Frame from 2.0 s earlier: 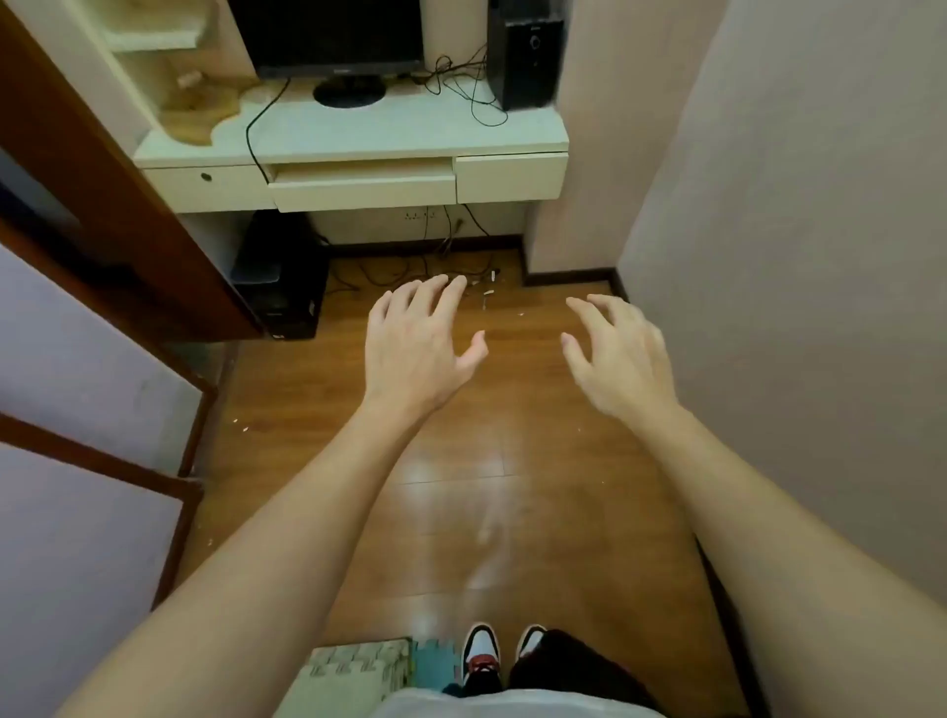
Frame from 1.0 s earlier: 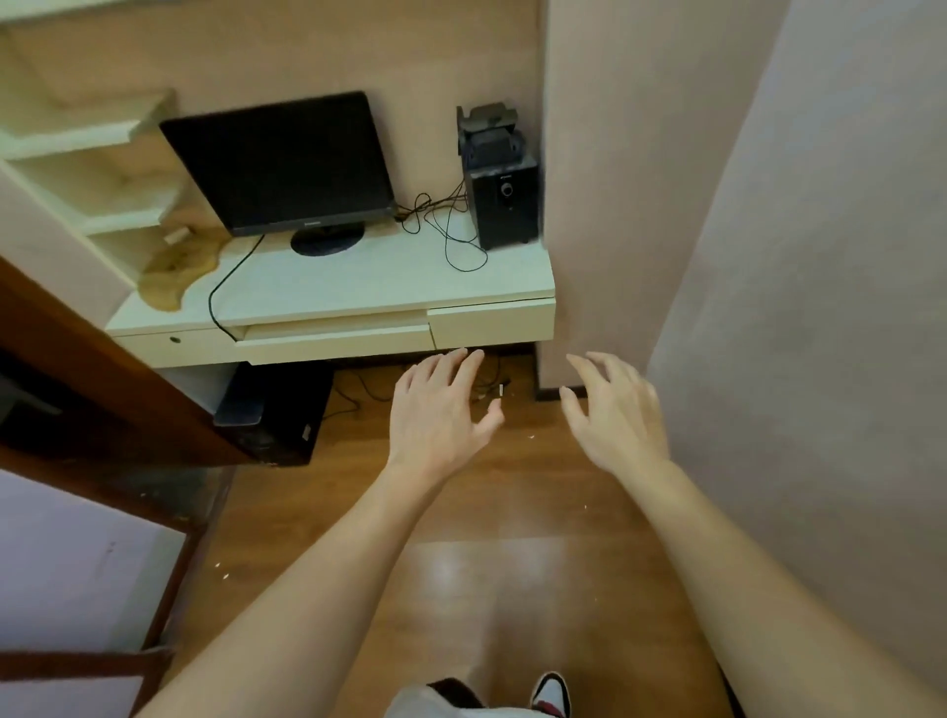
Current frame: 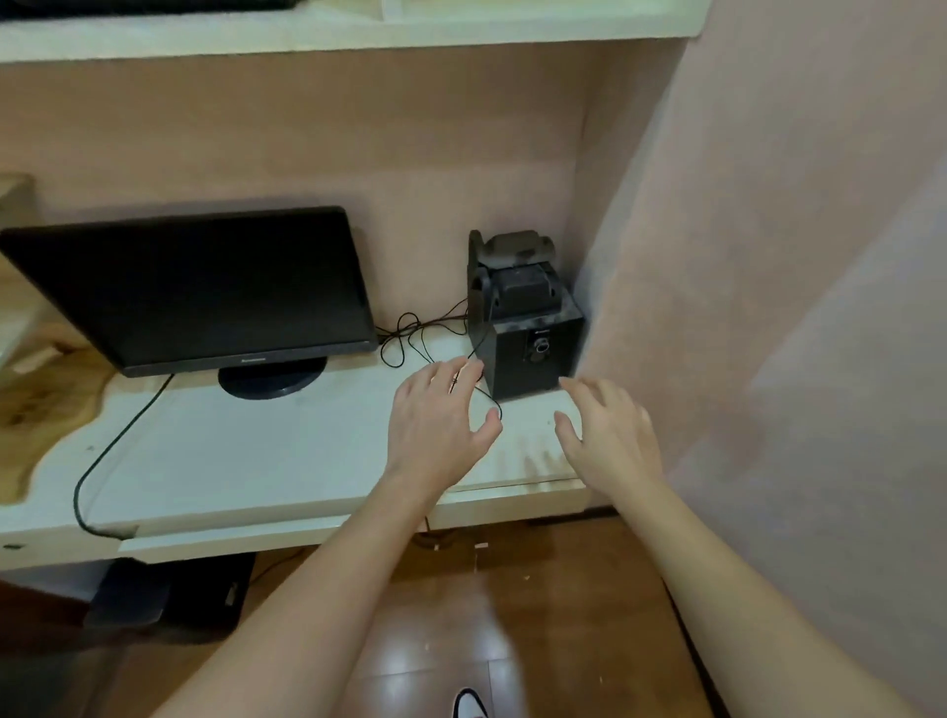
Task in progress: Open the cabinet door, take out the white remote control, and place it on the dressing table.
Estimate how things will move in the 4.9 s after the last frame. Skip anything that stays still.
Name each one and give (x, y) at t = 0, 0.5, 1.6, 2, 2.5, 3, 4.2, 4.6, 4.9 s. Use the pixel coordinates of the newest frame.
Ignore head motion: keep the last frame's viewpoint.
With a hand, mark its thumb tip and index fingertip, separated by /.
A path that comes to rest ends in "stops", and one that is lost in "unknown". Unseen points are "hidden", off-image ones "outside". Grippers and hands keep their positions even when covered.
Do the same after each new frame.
left hand: (491, 407)/(473, 366) (478, 318)/(462, 284) outside outside outside outside outside outside outside
right hand: (564, 418)/(569, 385) (532, 326)/(539, 292) outside outside unknown

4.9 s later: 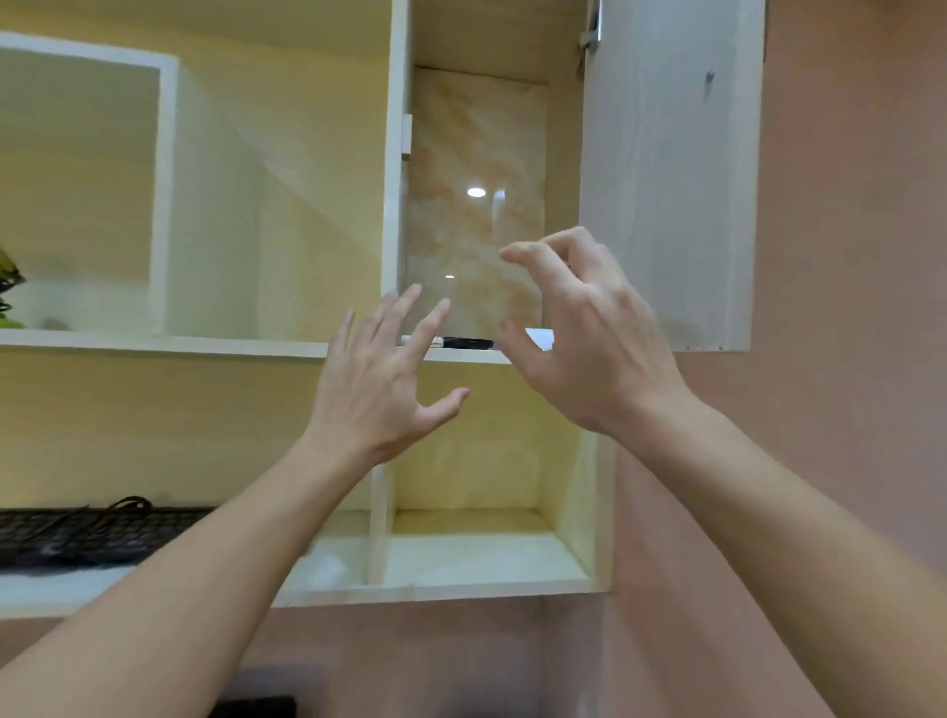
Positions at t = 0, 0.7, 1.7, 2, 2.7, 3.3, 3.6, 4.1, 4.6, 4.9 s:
white remote control with red face: (434, 342) (434, 342) (418, 340) (430, 337) outside outside outside hidden hidden hidden
left hand: (464, 392)/(438, 306) (402, 406)/(379, 335) (383, 392)/(362, 325) (398, 400)/(371, 339) outside outside outside unknown
right hand: (508, 317)/(510, 258) (423, 377)/(434, 327) (408, 359)/(416, 338) (434, 336)/(441, 333) outside outside outside unknown

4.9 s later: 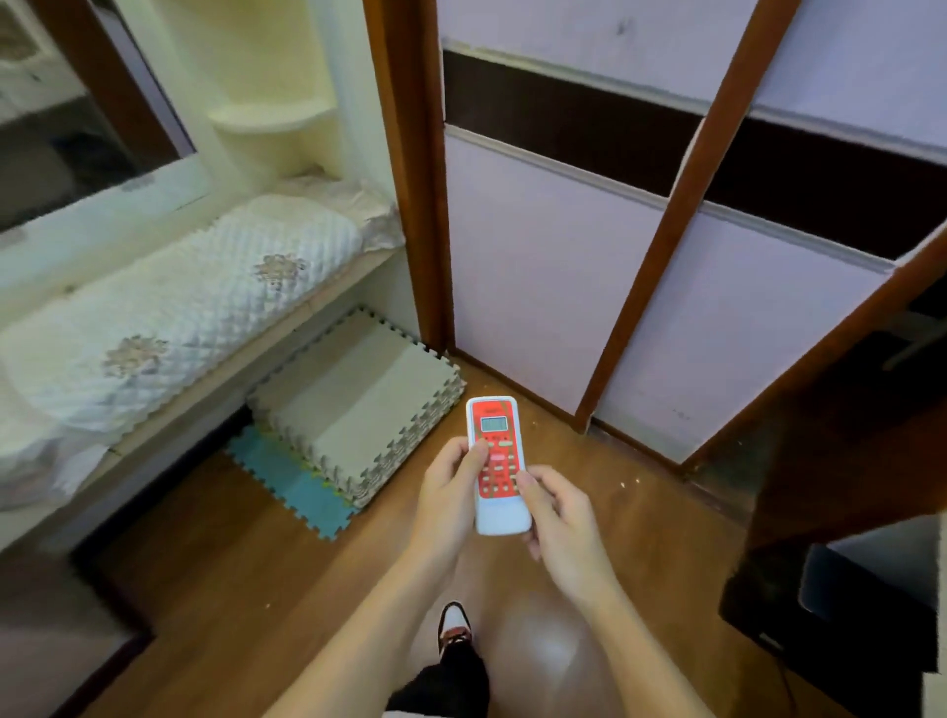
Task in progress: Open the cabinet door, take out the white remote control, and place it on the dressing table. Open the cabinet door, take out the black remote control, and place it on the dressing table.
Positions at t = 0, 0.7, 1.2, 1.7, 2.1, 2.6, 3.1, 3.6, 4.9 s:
white remote control with red face: (499, 465) (404, 274) (394, 182) (340, 195) (315, 213) (305, 220) stops
left hand: (484, 448)/(499, 458) (393, 262)/(403, 270) (384, 172)/(392, 182) (333, 188)/(331, 196) (309, 207)/(306, 216) (301, 216)/(298, 223) (302, 205)/(293, 214) (324, 180)/(305, 173) (254, 282)/(214, 305)
right hand: (516, 480)/(499, 489) (417, 275)/(409, 290) (407, 178)/(402, 187) (353, 188)/(348, 196) (326, 206)/(325, 216) (317, 213)/(320, 221) (319, 201)/(326, 205) (339, 164)/(337, 161) (258, 276)/(230, 276)

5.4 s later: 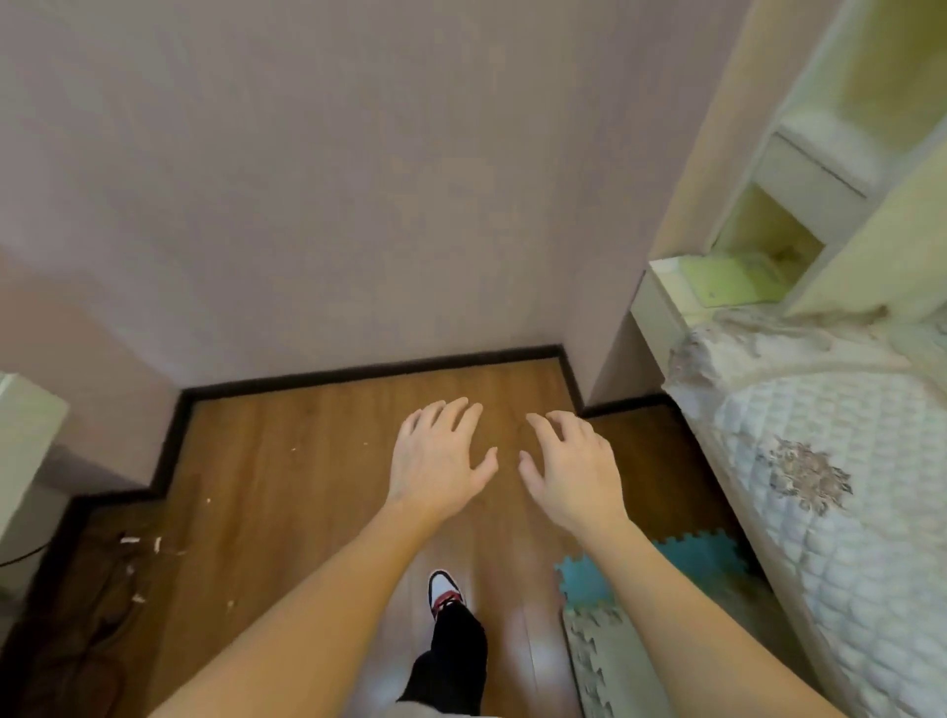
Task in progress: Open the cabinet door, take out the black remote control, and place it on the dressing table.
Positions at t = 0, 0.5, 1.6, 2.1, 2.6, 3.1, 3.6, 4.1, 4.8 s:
left hand: (491, 450)/(474, 410) (337, 320)/(321, 298) (27, 274)/outside outside outside outside outside unknown
right hand: (520, 453)/(532, 416) (361, 317)/(367, 295) (65, 268)/(52, 262) outside outside outside outside unknown

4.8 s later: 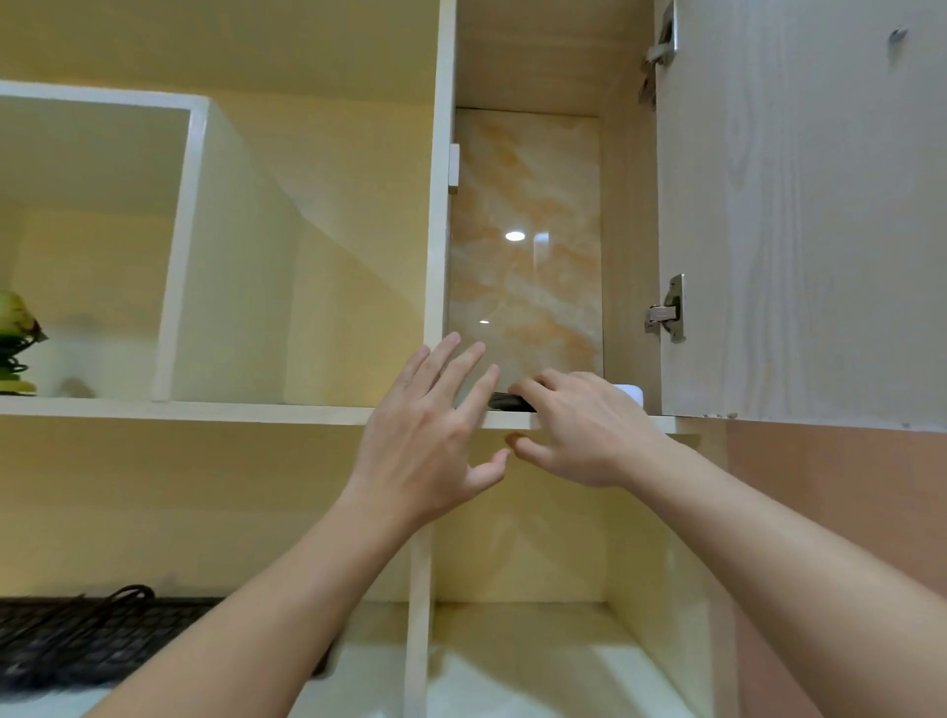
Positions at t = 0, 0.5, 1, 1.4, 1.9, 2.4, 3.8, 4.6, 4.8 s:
black remote control: (513, 401) (525, 402) (561, 431) outside outside outside hidden hidden hidden
left hand: (500, 449)/(481, 373) (493, 445)/(464, 358) (528, 474)/(485, 421) (556, 691)/(570, 698) outside outside unknown
right hand: (507, 435)/(513, 394) (520, 427)/(526, 394) (613, 445)/(612, 427) outside outside outside unknown

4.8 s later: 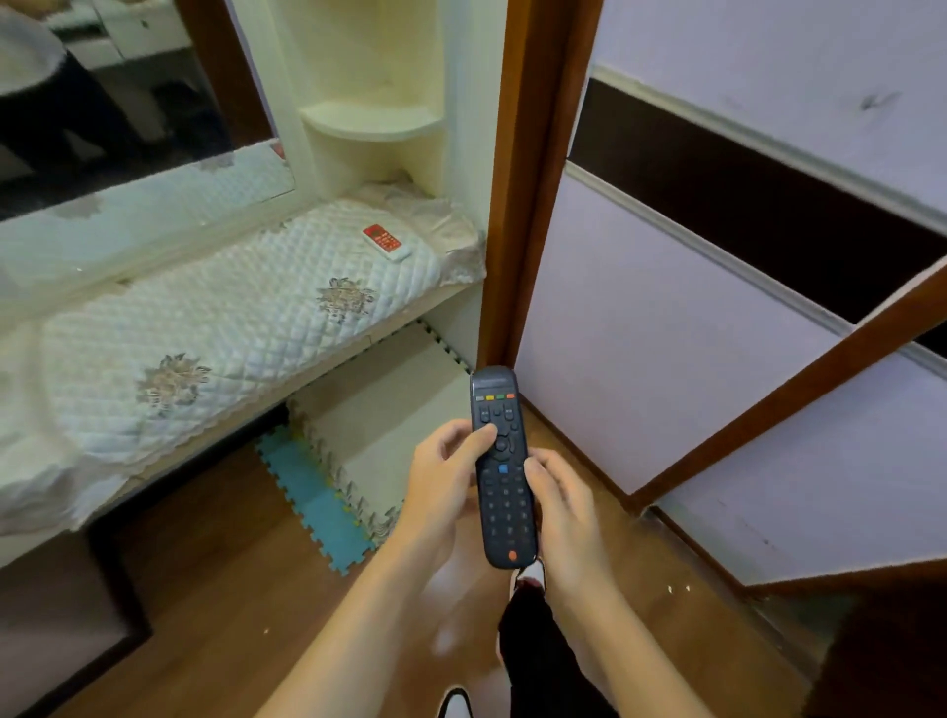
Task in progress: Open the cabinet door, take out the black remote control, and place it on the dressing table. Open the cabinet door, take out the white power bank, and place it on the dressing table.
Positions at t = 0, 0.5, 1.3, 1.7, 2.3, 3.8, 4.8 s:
black remote control: (503, 466) (481, 278) (385, 239) (352, 249) (344, 256) (341, 213) hidden
left hand: (491, 430)/(502, 438) (467, 260)/(475, 265) (371, 227)/(375, 231) (342, 244)/(346, 252) (334, 248)/(329, 260) (341, 261)/(309, 258) (295, 549)/(245, 614)
right hand: (522, 463)/(500, 460) (491, 278)/(482, 281) (396, 240)/(388, 241) (362, 246)/(358, 248) (358, 257)/(354, 259) (364, 260)/(351, 245) (285, 522)/(240, 538)

